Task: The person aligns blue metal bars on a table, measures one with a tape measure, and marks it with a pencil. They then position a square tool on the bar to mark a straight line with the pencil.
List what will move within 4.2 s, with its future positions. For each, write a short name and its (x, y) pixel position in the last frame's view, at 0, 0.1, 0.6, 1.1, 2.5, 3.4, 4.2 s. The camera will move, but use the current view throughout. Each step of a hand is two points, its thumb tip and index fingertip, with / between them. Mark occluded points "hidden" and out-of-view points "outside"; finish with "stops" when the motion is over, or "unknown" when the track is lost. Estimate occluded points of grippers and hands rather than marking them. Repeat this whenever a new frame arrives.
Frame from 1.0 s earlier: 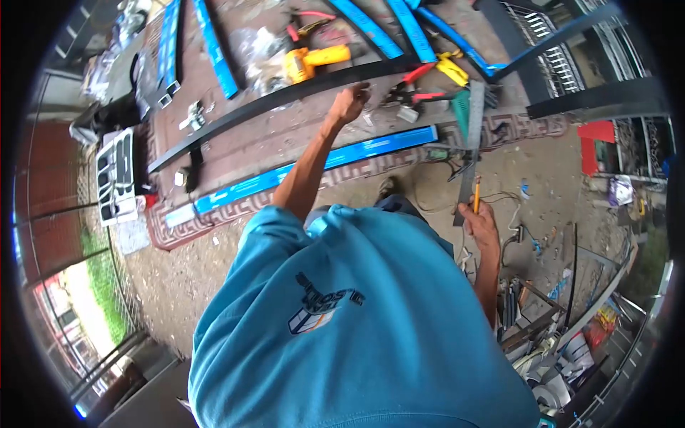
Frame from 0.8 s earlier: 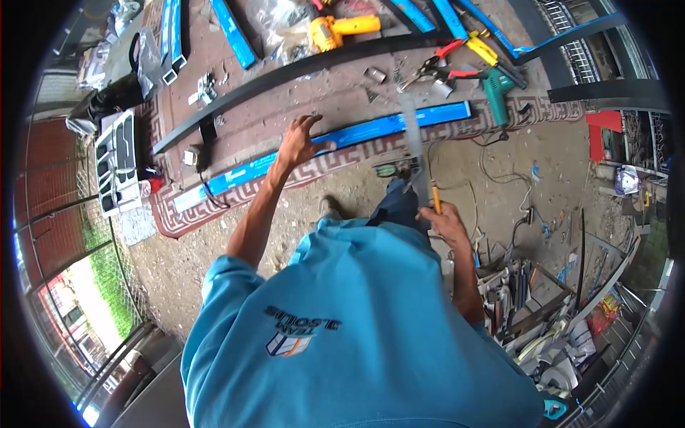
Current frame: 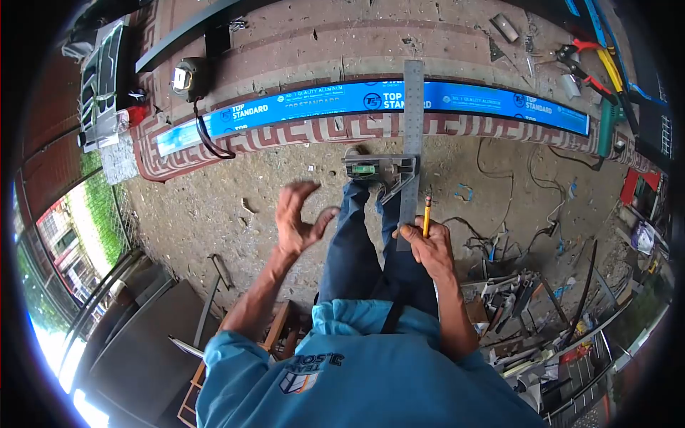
metal combination square: (409, 163) (405, 159) (373, 131) (375, 125) (375, 124) (376, 130) (378, 135)
yellow pencil: (427, 217) (424, 215) (400, 193) (481, 198) (407, 161) (374, 40) (356, 55)
left hand: (341, 214)/(318, 185) (340, 194)/(315, 152) (343, 148)/(382, 110) (348, 138)/(381, 101) (342, 129)/(377, 99) (346, 137)/(376, 101) (345, 131)/(373, 99)
right hand: (402, 228)/(402, 237) (398, 223)/(398, 233) (383, 196)/(381, 206) (473, 175)/(464, 173) (396, 130)/(398, 110) (347, 55)/(367, 58) (347, 81)/(362, 77)

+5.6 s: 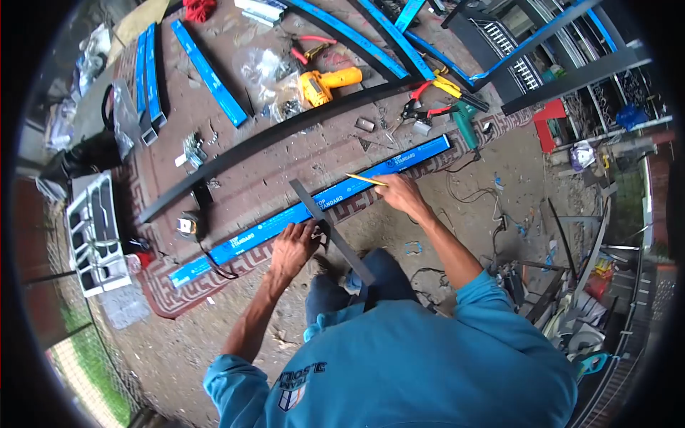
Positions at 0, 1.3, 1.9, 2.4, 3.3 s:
metal combination square: (326, 228) (225, 87) stops
yellow pencil: (367, 180) (342, 141) stops
red-handled tin snips: (421, 107) (411, 109) (408, 109) (413, 108) (383, 113)
small aluminum offcut: (421, 127) hidden (440, 91) (450, 135) (439, 93)
left hand: (315, 241)/(313, 218) (322, 71)/(318, 65) (345, 130)/(339, 118) (429, 119)/(431, 105) (403, 98)/(397, 81)
right hand: (374, 184)/(374, 177) (429, 120)/(421, 116) (440, 97)/(441, 96) (451, 136)/(453, 141) (411, 69)/(416, 66)

